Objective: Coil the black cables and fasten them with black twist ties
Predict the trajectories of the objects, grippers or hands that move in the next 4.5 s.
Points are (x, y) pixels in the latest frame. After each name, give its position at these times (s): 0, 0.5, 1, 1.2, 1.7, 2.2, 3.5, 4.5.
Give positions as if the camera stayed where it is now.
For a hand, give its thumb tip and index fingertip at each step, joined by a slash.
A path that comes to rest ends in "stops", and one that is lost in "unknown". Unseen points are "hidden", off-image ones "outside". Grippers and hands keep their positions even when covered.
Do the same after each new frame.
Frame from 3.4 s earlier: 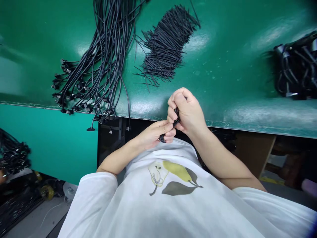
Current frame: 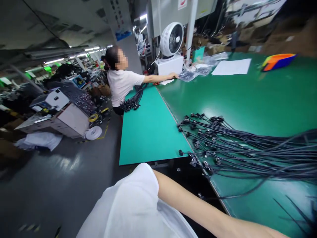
black cable with plugs: (293, 196) (293, 196) (293, 196) (293, 196) (293, 196) (293, 196) (293, 196) outside

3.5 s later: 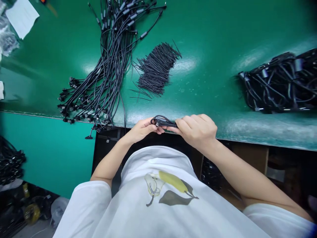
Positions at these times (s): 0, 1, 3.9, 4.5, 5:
black cable with plugs: (121, 98) (123, 93) (160, 131) (168, 103) (132, 107)
left hand: (159, 126)/(164, 127) (129, 122)/(133, 112) (121, 113)/(126, 118) (128, 115)/(138, 122) (114, 109)/(121, 102)
right hand: (166, 130)/(178, 128) (178, 106)/(176, 88) (187, 138)/(188, 138) (185, 101)/(183, 102) (191, 125)/(179, 124)

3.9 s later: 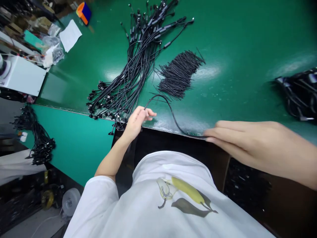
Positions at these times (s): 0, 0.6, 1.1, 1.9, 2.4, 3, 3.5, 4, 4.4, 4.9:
black cable with plugs: (181, 130) (191, 104) (153, 107) (174, 120) (173, 126) (178, 133) (183, 131) (183, 135) (185, 135) (185, 124)
left hand: (145, 110)/(147, 116) (151, 112)/(159, 120) (137, 106)/(144, 101) (166, 122)/(165, 132) (175, 138)/(172, 131) (179, 134)/(181, 146) (186, 133)/(186, 139) (188, 135)/(188, 145) (188, 132)/(184, 139) (181, 130)/(181, 138)
right hand: (211, 137)/(211, 140) (208, 104)/(206, 105) (215, 127)/(201, 126) (184, 108)/(181, 119) (176, 115)/(176, 119) (192, 106)/(180, 123) (194, 102)/(185, 122) (189, 109)/(182, 125) (194, 101)/(187, 113) (189, 106)/(178, 115)

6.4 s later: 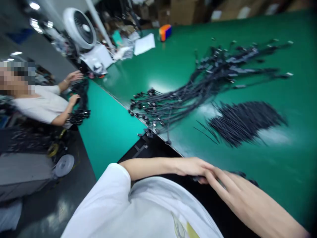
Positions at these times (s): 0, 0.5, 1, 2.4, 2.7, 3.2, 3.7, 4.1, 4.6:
black cable with plugs: (225, 177) (212, 169) (212, 168) (225, 177) (230, 178) (221, 164) (227, 165) (220, 173) (228, 178)
black twist tie: hidden hidden hidden hidden hidden hidden (224, 171) (219, 173) (233, 181)
left hand: (212, 176)/(222, 180) (215, 172)/(212, 172) (209, 169)/(216, 171) unknown

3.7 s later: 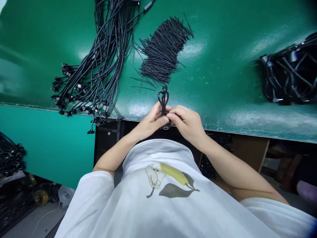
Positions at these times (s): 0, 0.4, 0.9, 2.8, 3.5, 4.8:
black cable with plugs: (164, 109) (163, 119) (170, 118) hidden hidden hidden
black cable with plugs: hidden hidden hidden hidden (99, 62) (123, 123)
black twist tie: (165, 116) (163, 120) (173, 118) hidden hidden hidden
left hand: (170, 115)/(170, 99) (164, 129)/(174, 117) (158, 114)/(161, 117) (96, 81)/(94, 78) (93, 89)/(96, 89) (58, 122)/(70, 115)
right hand: (166, 115)/(167, 120) (167, 118)/(163, 110) (174, 121)/(175, 122) (199, 74)/(195, 73) (98, 65)/(103, 68) (135, 114)/(143, 113)

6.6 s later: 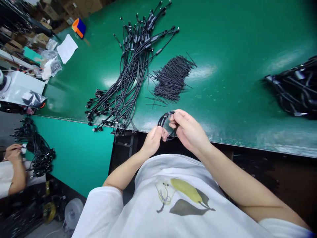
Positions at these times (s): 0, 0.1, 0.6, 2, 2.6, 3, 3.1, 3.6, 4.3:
black cable with plugs: (167, 124) (166, 126) (174, 135) (182, 142) (181, 138) (184, 142) (185, 142) (187, 143) (189, 138)
left hand: (160, 124)/(161, 135) (164, 126)/(165, 134) (178, 146)/(179, 149) (176, 134)/(189, 150) (175, 136)/(182, 150) (179, 136)/(193, 153) (183, 141)/(193, 153) (189, 157)/(188, 154) (185, 146)/(187, 146)
right hand: (173, 111)/(172, 118) (171, 115)/(169, 120) (172, 117)/(169, 125) (181, 110)/(182, 123) (185, 109)/(179, 119) (184, 108)/(181, 120) (183, 109)/(181, 121) (180, 113)/(182, 123) (186, 112)/(189, 117)

